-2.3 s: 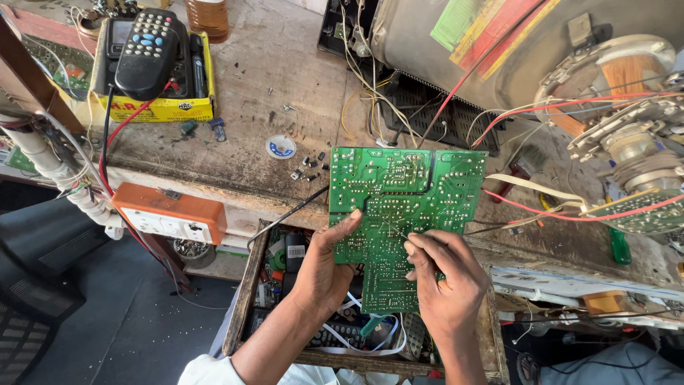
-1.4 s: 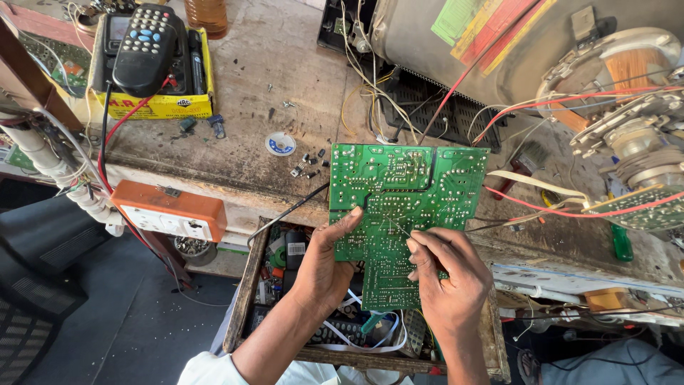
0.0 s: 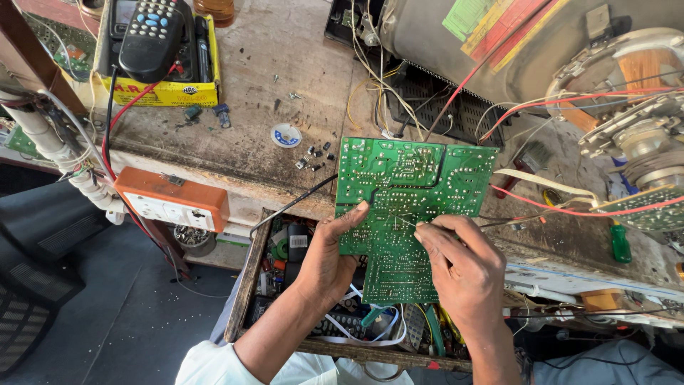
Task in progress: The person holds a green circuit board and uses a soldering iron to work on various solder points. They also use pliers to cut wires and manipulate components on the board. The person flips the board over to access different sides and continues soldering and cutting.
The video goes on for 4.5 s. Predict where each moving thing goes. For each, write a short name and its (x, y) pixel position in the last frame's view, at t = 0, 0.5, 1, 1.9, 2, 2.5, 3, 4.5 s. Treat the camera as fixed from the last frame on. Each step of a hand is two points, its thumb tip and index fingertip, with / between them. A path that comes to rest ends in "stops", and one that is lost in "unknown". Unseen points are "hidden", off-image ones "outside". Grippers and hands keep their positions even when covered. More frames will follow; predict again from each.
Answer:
red-handled needle tool: (418, 227) (424, 226) (672, 260) (522, 267) (505, 268) (421, 271) (391, 249) (404, 259)
left hand: (363, 207)/(377, 207) (362, 206)/(376, 204) (355, 208)/(365, 197) (364, 203)/(373, 197) (365, 205)/(375, 199) (345, 199)/(361, 193) (343, 201)/(363, 197) (345, 202)/(364, 201)
right hand: (424, 236)/(422, 222) (433, 237)/(435, 226) (643, 249)/(653, 249) (572, 205)/(609, 193) (585, 208)/(612, 200) (429, 279)/(435, 268) (382, 246)/(390, 234) (401, 258)/(405, 245)

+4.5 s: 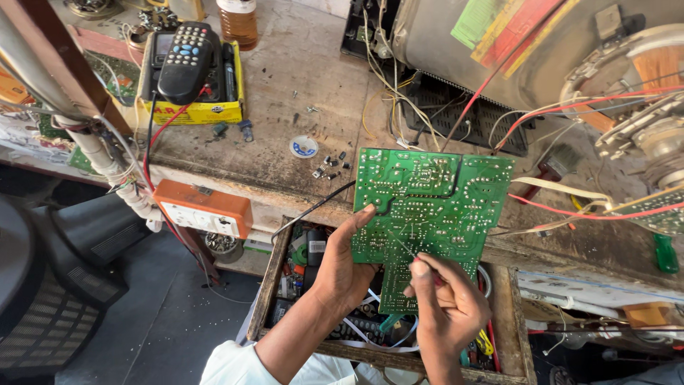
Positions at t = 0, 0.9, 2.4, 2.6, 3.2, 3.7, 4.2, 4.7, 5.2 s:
large green circuit board: (426, 218) (427, 218) (427, 220) (429, 220) (433, 217) (431, 219) (425, 215) (406, 213) (413, 215)
red-handled needle tool: (423, 266) (445, 252) (470, 265) (425, 304) (419, 280) (491, 285) (565, 264) (617, 249) hidden
left hand: (365, 211)/(384, 210) (366, 211)/(386, 208) (367, 213)/(386, 210) (368, 212)/(384, 209) (374, 210)/(394, 209) (373, 209)/(390, 205) (372, 213)/(386, 200) (365, 215)/(375, 197) (373, 217)/(376, 200)
right hand: (420, 264)/(425, 252) (444, 247)/(447, 240) (474, 272)/(479, 260) (419, 305)/(417, 290) (378, 296)/(427, 260) (476, 292)/(509, 271) (650, 232)/(651, 228) outside outside

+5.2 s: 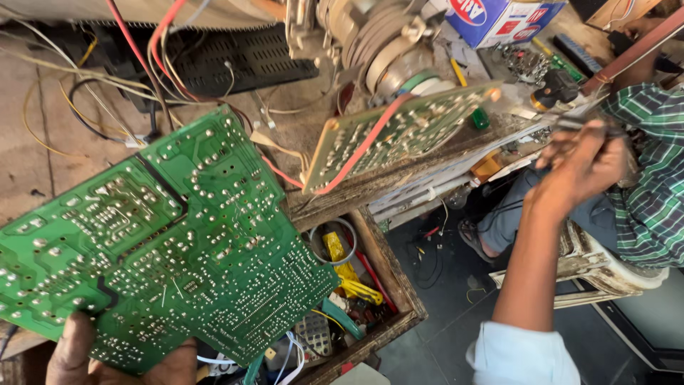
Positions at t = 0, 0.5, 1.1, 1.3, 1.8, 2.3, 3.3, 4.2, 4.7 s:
large green circuit board: (176, 246) (172, 246) (171, 241) (169, 241) (160, 240) (158, 241) (155, 241) (155, 246) (176, 260)
black-handled soldering iron: (564, 122) (491, 152) (491, 152) (489, 151) (488, 148) (490, 150) (491, 146) (491, 152) (474, 186)
left hand: (68, 319)/(103, 261) (72, 319)/(107, 268) (70, 316)/(102, 267) (66, 317)/(97, 268) (59, 316)/(80, 271) (54, 321)/(77, 272) (52, 317)/(74, 267) (51, 329)/(80, 274) (69, 340)/(110, 293)
right hand: (602, 122)/(585, 137) (534, 150)/(526, 162) (530, 151)/(517, 160) (527, 155)/(516, 159) (523, 160)/(516, 161) (531, 165)/(522, 158) (533, 153)/(527, 156) (539, 151)/(518, 157) (522, 186)/(502, 197)

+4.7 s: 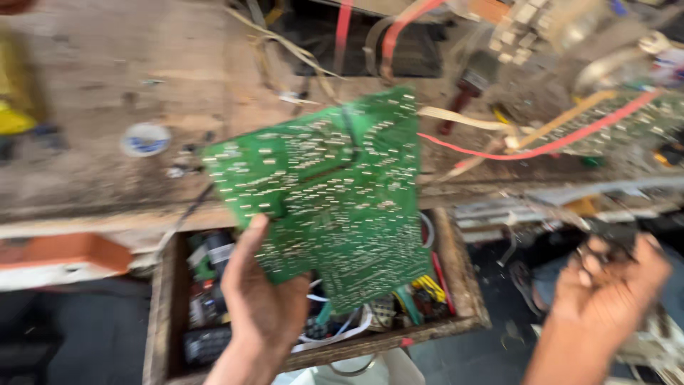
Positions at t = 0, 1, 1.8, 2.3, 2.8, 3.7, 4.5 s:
large green circuit board: (333, 197) (336, 242) (342, 233) (342, 234) (343, 236) (344, 234) (343, 241)
black-handled soldering iron: (593, 227) (450, 259) (451, 276) (449, 278) (445, 283) (442, 293) (452, 267)
left hand: (255, 226)/(279, 205) (259, 264)/(291, 239) (276, 271)/(297, 250) (278, 272)/(301, 252) (277, 270)/(303, 254) stops
right hand: (652, 241)/(624, 245) (524, 280)/(499, 280) (513, 314)/(489, 297) (507, 316)/(483, 300) (498, 322)/(473, 303) (488, 330)/(481, 310) (509, 291)/(498, 276)

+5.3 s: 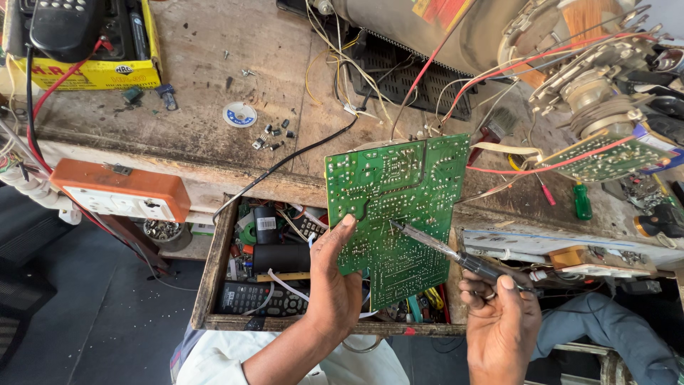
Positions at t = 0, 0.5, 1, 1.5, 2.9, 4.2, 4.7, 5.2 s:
large green circuit board: (399, 214) (400, 214) (399, 214) (399, 213) (399, 210) (396, 197) stops
black-handled soldering iron: (464, 260) (465, 261) (465, 260) (464, 260) (477, 264) (578, 232) (574, 226) (570, 223)
left hand: (345, 224)/(364, 218) (344, 224)/(362, 219) (345, 225)/(365, 220) (345, 226)/(361, 225) (342, 225)/(360, 222) (345, 217)/(359, 204) (344, 216)/(356, 200) (344, 215)/(356, 199)
right hand: (508, 279)/(499, 270) (509, 281)/(499, 271) (510, 280)/(501, 270) (509, 279)/(497, 270) (525, 289)/(509, 279) (605, 243)/(602, 240) (601, 237)/(599, 235) (595, 225)/(583, 226)

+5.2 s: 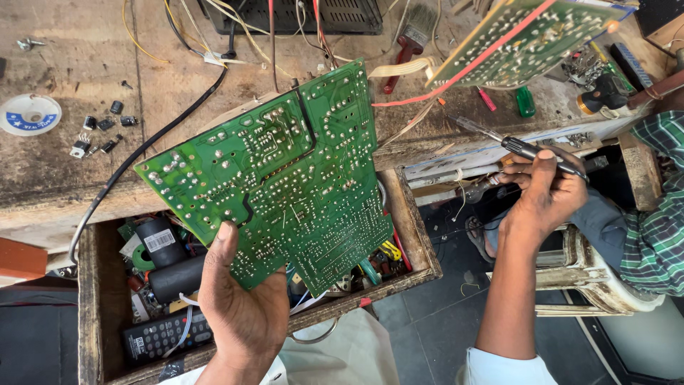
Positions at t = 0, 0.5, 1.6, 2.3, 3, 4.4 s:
large green circuit board: (286, 180) (285, 179) (295, 196) (291, 240) (281, 234) (277, 240)
black-handled soldering iron: (516, 145) (514, 143) (499, 209) (413, 259) (404, 271) (405, 274)
left hand: (220, 233)/(239, 201) (220, 235)/(240, 203) (221, 246)/(250, 221) (221, 276)/(250, 252) (222, 270)/(253, 261) (219, 274)/(259, 262)
right hand: (542, 142)/(530, 145) (546, 148)/(537, 150) (540, 220)/(520, 225) (474, 276)/(448, 267) (462, 299)/(441, 282) (461, 302)/(438, 291)

